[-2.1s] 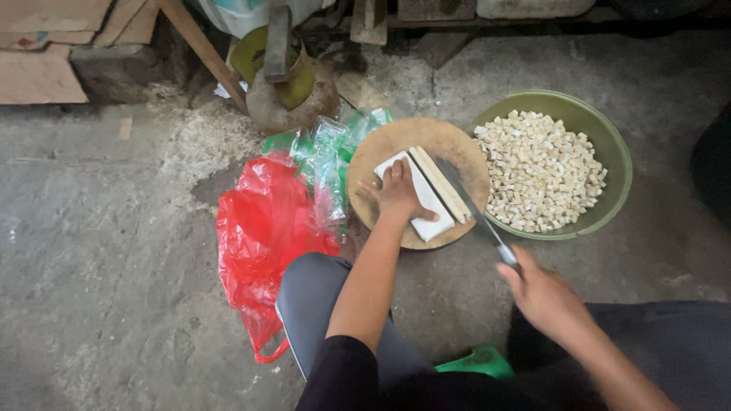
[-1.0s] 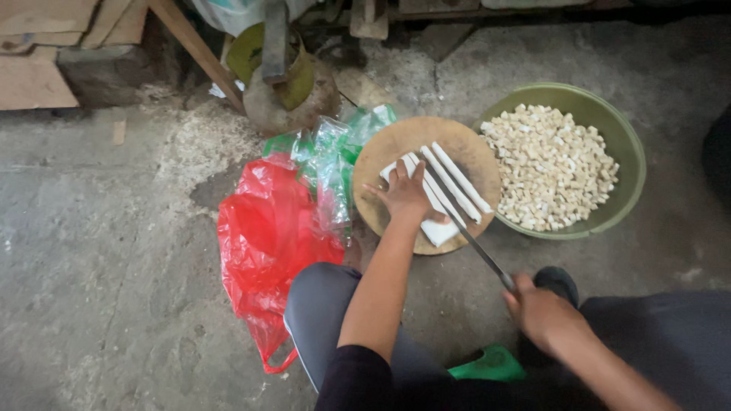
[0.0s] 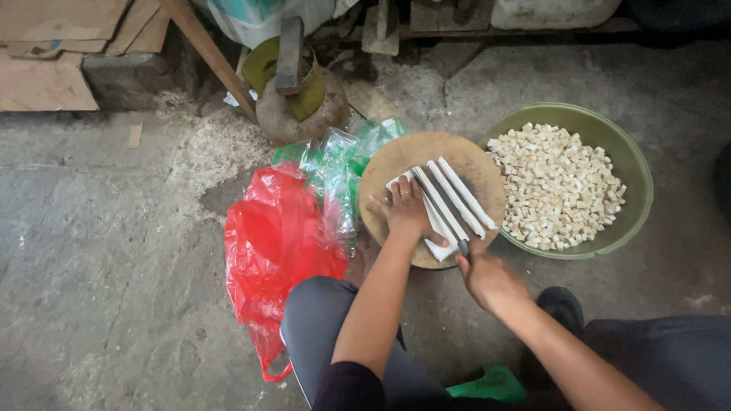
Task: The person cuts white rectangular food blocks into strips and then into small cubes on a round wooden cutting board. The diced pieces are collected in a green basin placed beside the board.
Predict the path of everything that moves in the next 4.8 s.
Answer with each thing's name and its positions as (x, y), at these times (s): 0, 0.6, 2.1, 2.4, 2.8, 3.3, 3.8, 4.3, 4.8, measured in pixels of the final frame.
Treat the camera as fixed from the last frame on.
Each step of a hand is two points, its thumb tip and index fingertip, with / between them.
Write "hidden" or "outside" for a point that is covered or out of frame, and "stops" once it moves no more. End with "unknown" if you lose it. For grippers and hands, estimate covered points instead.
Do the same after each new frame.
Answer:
kitchen knife: (447, 219) (502, 305) (495, 288) (539, 304) (455, 237) (439, 222) (514, 326) (450, 238) (443, 232)
right hand: (461, 258)/(476, 250) (531, 358)/(543, 354) (518, 329)/(529, 320) (569, 366)/(577, 348) (470, 274)/(480, 262) (448, 249)/(461, 248) (540, 379)/(551, 369) (462, 269)/(474, 256) (451, 258)/(465, 253)

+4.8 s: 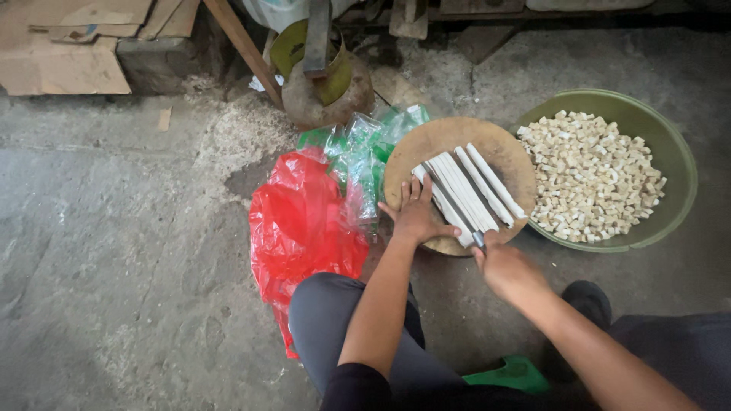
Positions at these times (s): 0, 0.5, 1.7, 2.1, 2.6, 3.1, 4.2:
kitchen knife: (465, 220) (473, 241) (498, 254) (488, 257) (484, 255) (477, 249) (480, 249)
left hand: (458, 237)/(422, 176) (457, 239)/(421, 175) (456, 239)/(421, 173) (454, 240)/(422, 174) (454, 240)/(422, 174) (455, 241)/(422, 175) (435, 204)/(421, 177)
right hand: (473, 247)/(487, 243) (488, 277)/(501, 270) (520, 294)/(533, 295) (504, 294)/(519, 292) (498, 291)/(512, 289) (488, 283)/(500, 281) (493, 285)/(504, 282)

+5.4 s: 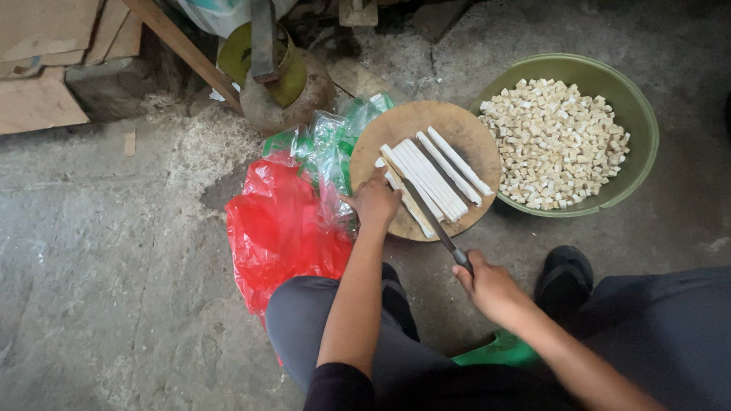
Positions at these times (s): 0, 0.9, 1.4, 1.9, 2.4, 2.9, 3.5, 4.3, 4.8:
kitchen knife: (441, 234) (468, 222) (482, 216) (488, 212) (483, 158) (486, 158) (486, 158) (486, 158) (480, 158)
white food block / strips: (423, 186) (416, 185) (421, 188) (422, 188) (422, 186) (418, 188) (421, 187) (406, 194) (404, 190)
left hand: (399, 193)/(381, 167) (391, 192)/(391, 171) (390, 184)/(396, 175) (388, 173)/(386, 175) (395, 202)/(374, 198) (397, 187)/(377, 177) (398, 186)/(384, 175) (420, 165)/(380, 165) (437, 191)/(398, 152)
right hand: (454, 268)/(465, 265) (480, 260)/(490, 259) (492, 258)/(504, 251) (497, 254)/(510, 245) (498, 193)/(510, 172) (445, 181)/(442, 154) (450, 177)/(443, 168) (426, 211)/(423, 192) (492, 191)/(495, 159)

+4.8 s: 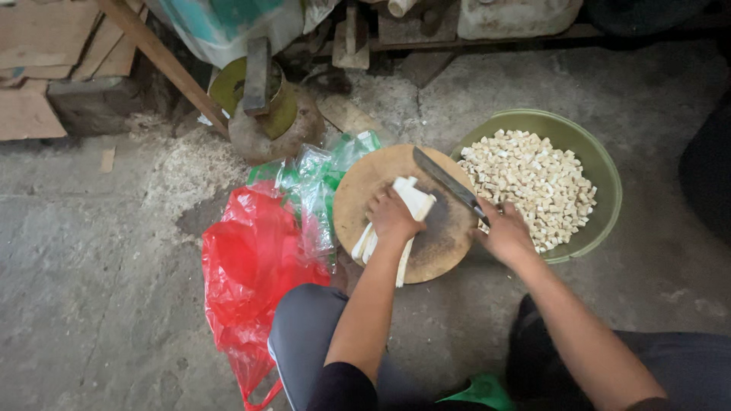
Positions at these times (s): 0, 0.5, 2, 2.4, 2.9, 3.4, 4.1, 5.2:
kitchen knife: (465, 196) (451, 209) (438, 199) (438, 199) (441, 201) (444, 201) (436, 208) (432, 210)
left hand: (424, 227)/(387, 186) (419, 254)/(380, 190) (428, 221)/(413, 185) (402, 204)/(412, 191) (435, 232)/(413, 189) (428, 230)/(419, 194) (428, 232)/(423, 198) (426, 234)/(420, 201)
right hand: (477, 230)/(480, 199) (466, 236)/(467, 218) (457, 236)/(453, 213) (459, 237)/(455, 212) (459, 242)/(456, 216) (464, 240)/(459, 214) (456, 248)/(450, 220) (448, 252)/(445, 222)

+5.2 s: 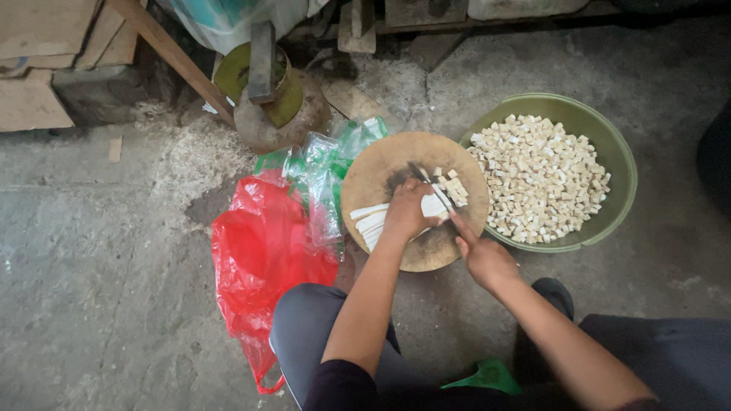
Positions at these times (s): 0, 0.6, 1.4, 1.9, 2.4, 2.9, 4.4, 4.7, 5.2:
kitchen knife: (443, 200) (478, 191) (441, 202) (450, 206) (442, 208) (449, 210) (441, 217) stops
left hand: (437, 224)/(431, 191) (433, 226)/(427, 193) (435, 226)/(431, 196) (433, 226)/(427, 197) (435, 225)/(429, 197) (433, 233)/(425, 200) (426, 235)/(417, 198) stops
right hand: (459, 242)/(456, 212) (486, 223)/(488, 198) (455, 239)/(453, 212) (467, 239)/(465, 212) (454, 246)/(453, 217) (461, 243)/(461, 214) (457, 252)/(457, 224) stops

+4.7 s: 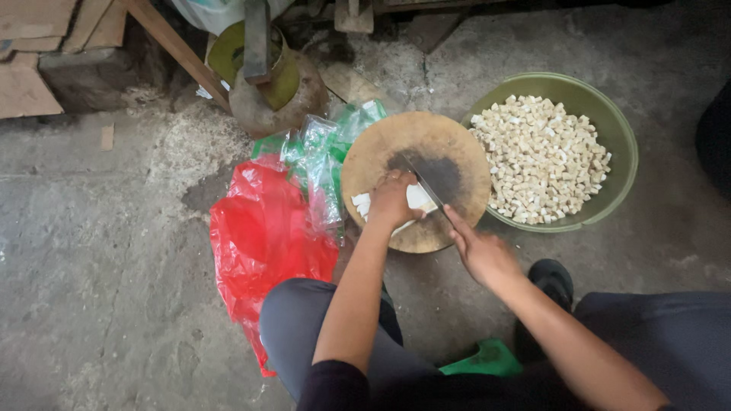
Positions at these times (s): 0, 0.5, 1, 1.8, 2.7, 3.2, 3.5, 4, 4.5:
kitchen knife: (434, 199) (432, 195) (431, 201) (499, 167) (474, 184) (455, 186) (453, 187) (450, 189) (449, 193)
white food block / strips: (395, 204) (394, 201) (394, 202) (397, 203) (404, 197) (423, 197) (423, 195) (420, 197) (418, 201)
left hand: (421, 217)/(414, 182) (424, 219)/(412, 182) (425, 217)/(413, 184) (433, 225)/(414, 184) (424, 219)/(403, 174) (443, 207)/(404, 172) (441, 221)/(403, 170) (444, 218)/(425, 170) (433, 212)/(428, 182)
right hand: (451, 235)/(450, 206) (447, 234)/(446, 205) (447, 245)/(447, 215) (508, 196)/(511, 173) (489, 223)/(489, 198) (470, 227)/(468, 198) (468, 228)/(466, 200) (465, 229)/(463, 201) (465, 234)/(463, 204)

